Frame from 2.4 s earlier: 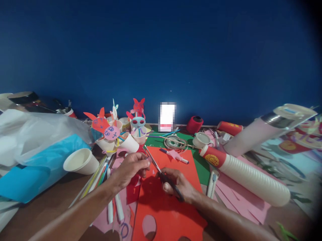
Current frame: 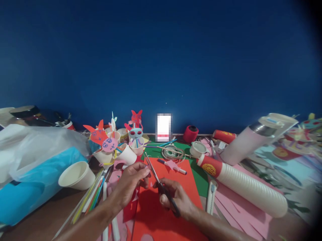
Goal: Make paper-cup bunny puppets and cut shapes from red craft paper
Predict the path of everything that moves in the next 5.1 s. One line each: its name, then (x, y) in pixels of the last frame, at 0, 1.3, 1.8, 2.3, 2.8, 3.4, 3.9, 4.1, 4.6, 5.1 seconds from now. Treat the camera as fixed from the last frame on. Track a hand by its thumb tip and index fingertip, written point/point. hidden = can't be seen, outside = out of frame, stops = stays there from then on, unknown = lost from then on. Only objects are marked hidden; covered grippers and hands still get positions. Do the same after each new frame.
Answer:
left hand: (149, 169)/(149, 174) (148, 173)/(147, 175) (149, 172)/(149, 175) (147, 173)/(147, 174) (147, 174)/(147, 174) (145, 174)/(146, 175) (148, 171)/(147, 174) (148, 174)/(148, 175) stops

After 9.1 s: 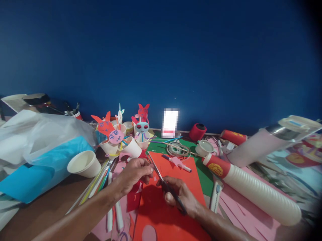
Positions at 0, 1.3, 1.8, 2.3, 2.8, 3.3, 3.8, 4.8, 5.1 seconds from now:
black-handled scissors: (163, 180) (163, 180) (161, 181) (162, 182) (162, 184) (161, 184) (162, 179) (169, 191) (171, 195)
tiny pink paper cutout: (152, 167) (152, 166) (151, 167) (150, 168) (149, 169) (149, 170) (145, 167) (165, 162) (172, 160)
left hand: (153, 169)/(151, 171) (153, 167)/(152, 172) (153, 169)/(151, 173) (151, 171)/(150, 174) (151, 172)/(150, 176) (149, 173)/(150, 176) (147, 169)/(145, 174) unknown
right hand: (165, 195)/(158, 187) (164, 197)/(158, 188) (164, 196)/(158, 188) (165, 197)/(158, 191) (163, 199)/(158, 192) (163, 201)/(158, 193) (163, 197)/(159, 189) (195, 166)/(189, 168) (179, 165)/(174, 161)

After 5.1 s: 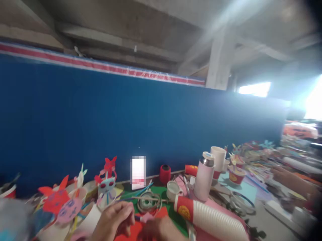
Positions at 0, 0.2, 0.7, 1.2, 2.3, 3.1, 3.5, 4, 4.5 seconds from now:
black-handled scissors: outside outside outside outside (149, 221) (139, 219) stops
tiny pink paper cutout: (137, 218) (140, 215) (142, 220) (140, 215) (122, 199) (133, 213) stops
left hand: (136, 206)/(136, 221) (141, 209)/(142, 222) (141, 215)/(143, 233) (137, 209)/(138, 221) (122, 200)/(123, 207) (133, 213)/(136, 220) (134, 211)/(137, 221) (133, 214)/(135, 222) (132, 214)/(133, 222)
right hand: (146, 223)/(141, 220) (146, 217)/(143, 206) (143, 223)/(139, 216) (144, 234)/(142, 232) (167, 238)/(154, 221) outside/(144, 233) outside/(144, 232) outside/(143, 233) outside/(142, 236)

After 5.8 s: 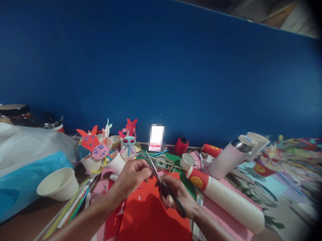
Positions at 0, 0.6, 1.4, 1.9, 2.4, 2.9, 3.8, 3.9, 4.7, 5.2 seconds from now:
black-handled scissors: (160, 181) (160, 180) (160, 181) (161, 183) (155, 210) (152, 218) (145, 222) (142, 220) (145, 218) (145, 218)
tiny pink paper cutout: (152, 170) (152, 170) (152, 170) (143, 157) (139, 151) (146, 165) (147, 187) (148, 188) (151, 190) (151, 190)
left hand: (151, 170)/(151, 175) (151, 170)/(152, 176) (151, 170)/(150, 175) (143, 156)/(145, 163) (138, 151)/(142, 156) (147, 165)/(147, 173) (148, 184)/(149, 196) (148, 184)/(149, 197) (148, 186)/(151, 197) (149, 189)/(148, 199)
right hand: (167, 202)/(158, 188) (167, 201)/(158, 187) (165, 200)/(158, 187) (161, 195)/(158, 185) (174, 218)/(165, 211) (166, 216)/(164, 215) (162, 208)/(154, 210) (161, 203)/(153, 205) (153, 189)/(154, 192) (152, 191)/(153, 195)

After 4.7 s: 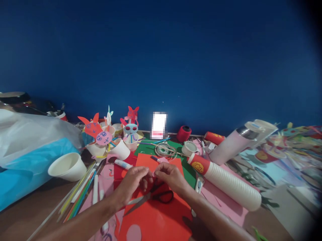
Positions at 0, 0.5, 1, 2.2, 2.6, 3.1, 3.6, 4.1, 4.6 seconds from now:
black-handled scissors: (147, 196) (147, 196) (147, 196) (159, 189) (164, 198) stops
tiny pink paper cutout: (153, 173) (153, 174) (153, 174) (138, 156) (139, 155) (139, 159) (143, 162) (149, 167) (149, 171)
pink paper scrap: (163, 161) (163, 161) (163, 161) (163, 161) (163, 161) (163, 161) (164, 162) (158, 160) (153, 168)
left hand: (151, 170)/(153, 179) (152, 172)/(151, 181) (153, 172)/(151, 180) (139, 155)/(138, 157) (139, 155)/(138, 156) (139, 158)/(139, 158) (143, 161)/(142, 162) (148, 166)/(147, 168) (150, 170)/(148, 172)
right hand: (155, 173)/(157, 175) (154, 174)/(156, 177) (154, 174)/(155, 178) (164, 191)/(164, 186) (151, 195)/(153, 195) (142, 211)/(143, 205) (170, 164)/(173, 166) (162, 165)/(164, 173) (157, 173)/(159, 181)

